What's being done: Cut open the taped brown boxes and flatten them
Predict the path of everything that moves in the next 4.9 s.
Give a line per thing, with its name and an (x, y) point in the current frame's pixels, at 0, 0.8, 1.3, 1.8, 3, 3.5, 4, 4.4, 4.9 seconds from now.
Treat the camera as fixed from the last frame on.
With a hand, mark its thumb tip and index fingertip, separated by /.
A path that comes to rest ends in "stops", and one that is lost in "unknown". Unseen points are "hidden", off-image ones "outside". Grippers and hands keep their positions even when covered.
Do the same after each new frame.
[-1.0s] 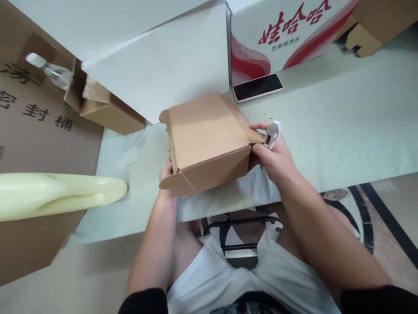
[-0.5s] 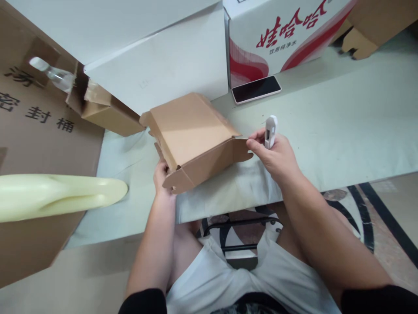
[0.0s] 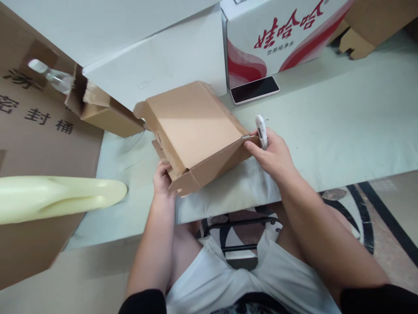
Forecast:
brown cardboard box: (195, 136) (203, 141) (210, 139) (213, 133) (202, 141) (202, 165) (199, 158) (196, 157) (196, 160)
white utility knife: (262, 133) (270, 129) (282, 125) (285, 124) (270, 135) (281, 136) (258, 136) stops
left hand: (171, 164)/(167, 162) (176, 165)/(173, 161) (159, 170)/(171, 152) (193, 168)/(188, 165) unknown
right hand: (245, 143)/(251, 140) (249, 137)/(259, 127) (258, 131)/(265, 128) (258, 132)/(260, 127) (247, 142)/(248, 143) (256, 148)/(255, 148) (242, 146)/(245, 138) stops

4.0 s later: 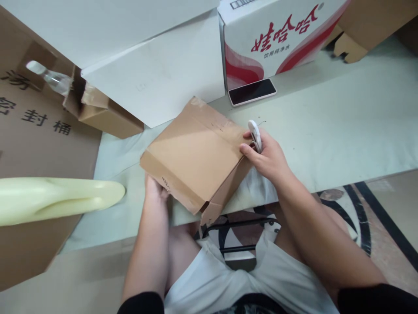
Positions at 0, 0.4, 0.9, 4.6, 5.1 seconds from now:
brown cardboard box: (197, 159) (194, 158) (194, 162) (193, 163) (203, 182)
white utility knife: (255, 137) (256, 137) (255, 138) (261, 132) (246, 145)
right hand: (240, 147)/(242, 139) (243, 145)/(243, 139) (242, 146)/(243, 141) (248, 142)/(249, 139) (233, 162)/(233, 150)

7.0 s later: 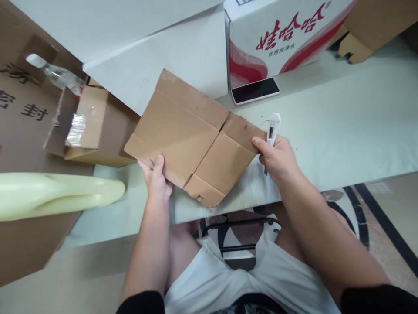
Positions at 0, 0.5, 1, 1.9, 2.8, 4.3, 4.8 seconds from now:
brown cardboard box: (195, 140) (198, 140) (200, 141) (203, 146) stops
white utility knife: (272, 135) (265, 140) (263, 144) stops
right hand: (248, 139)/(255, 141) (239, 149)/(248, 155) (237, 153)/(249, 162) (240, 148)/(246, 157) stops

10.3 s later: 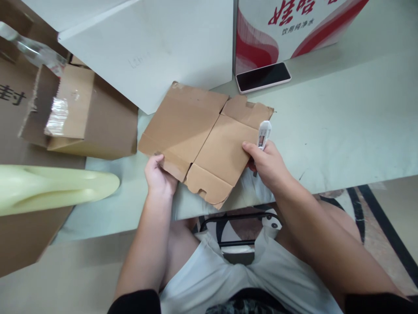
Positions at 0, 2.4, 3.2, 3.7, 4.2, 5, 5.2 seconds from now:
brown cardboard box: (204, 140) (196, 146) (206, 159) (198, 146) (193, 144) (210, 141) (211, 139)
white utility knife: (263, 139) (279, 133) (293, 124) (270, 137) (261, 143) (268, 132) (268, 132)
right hand: (239, 143)/(248, 153) (256, 140)/(261, 138) (266, 130)/(272, 136) (243, 151)/(260, 113) (242, 157)/(245, 121) (251, 140)/(256, 124) (254, 137)/(254, 121)

